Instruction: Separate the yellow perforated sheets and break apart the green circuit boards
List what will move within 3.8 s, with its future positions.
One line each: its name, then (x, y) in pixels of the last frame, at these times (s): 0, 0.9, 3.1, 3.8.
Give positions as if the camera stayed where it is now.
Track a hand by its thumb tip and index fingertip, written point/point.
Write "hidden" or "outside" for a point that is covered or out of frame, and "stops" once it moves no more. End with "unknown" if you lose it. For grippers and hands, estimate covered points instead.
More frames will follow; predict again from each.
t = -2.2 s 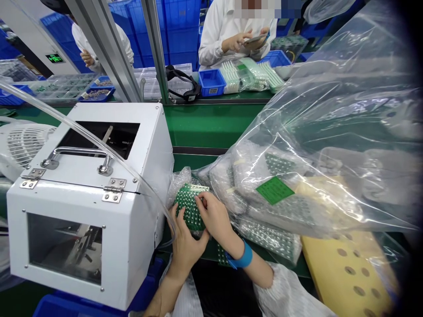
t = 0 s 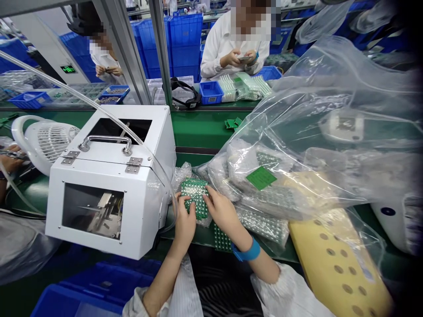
stack of green circuit boards: (194, 197) (193, 197) (195, 198) (222, 225)
left hand: (191, 203)/(191, 200) (191, 202)/(189, 202) (198, 198)/(182, 191) (231, 222)/(208, 207)
right hand: (205, 195)/(204, 188) (197, 190)/(199, 189) (203, 202)/(201, 197) (245, 225)/(235, 225)

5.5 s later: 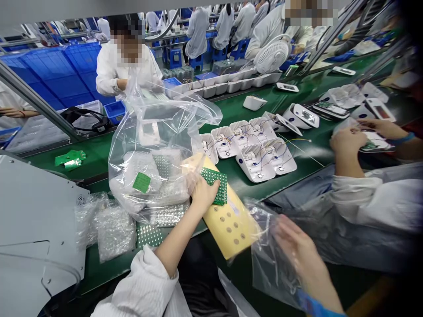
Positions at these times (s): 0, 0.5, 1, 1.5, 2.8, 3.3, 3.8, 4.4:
small clear zip bag: (274, 251) (234, 236) (281, 241) (191, 309) (167, 269) (185, 211) (181, 205) (133, 187)
bubble-wrapped pack of boards: (116, 231) (116, 231) (116, 231) (116, 231) (116, 231) (115, 228) (129, 228) (126, 239)
left hand: (218, 181)/(201, 172) (218, 178)/(200, 169) (247, 239)/(224, 197) (169, 310)/(169, 312) (119, 264)/(124, 254) (98, 220)/(92, 216) (119, 228)/(106, 227) (95, 263)/(95, 251)
right hand: (272, 226)/(275, 219) (251, 218)/(252, 220) (291, 243)/(303, 244) (189, 313)/outside (154, 261)/(155, 233) (164, 214)/(171, 195) (163, 208)/(168, 195) (105, 194)/(98, 186)

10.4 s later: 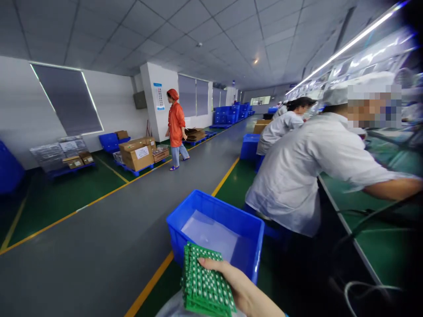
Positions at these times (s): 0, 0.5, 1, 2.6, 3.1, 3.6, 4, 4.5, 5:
stack of green circuit boards: (208, 280) outside hidden hidden hidden hidden hidden hidden hidden
right hand: (199, 259)/(195, 263) outside/(302, 308) unknown

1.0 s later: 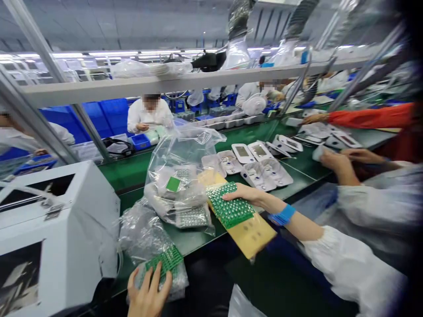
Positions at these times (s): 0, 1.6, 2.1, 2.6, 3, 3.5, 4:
stack of green circuit boards: (230, 204) (248, 192) (244, 192) (239, 193) stops
bubble-wrapped pack of boards: (162, 275) (162, 264) (167, 278) (172, 296) (170, 296) (169, 274) (155, 220)
single green circuit board: (163, 262) (165, 251) (169, 263) (167, 280) (162, 287) hidden hidden
left hand: (163, 281)/(169, 275) (160, 270)/(169, 263) (166, 280)/(171, 279) (168, 303)/(174, 296) (159, 303)/(169, 288) (159, 274)/(155, 264) (150, 216)/(151, 214)
right hand: (223, 198)/(218, 196) (233, 173)/(237, 178) unknown

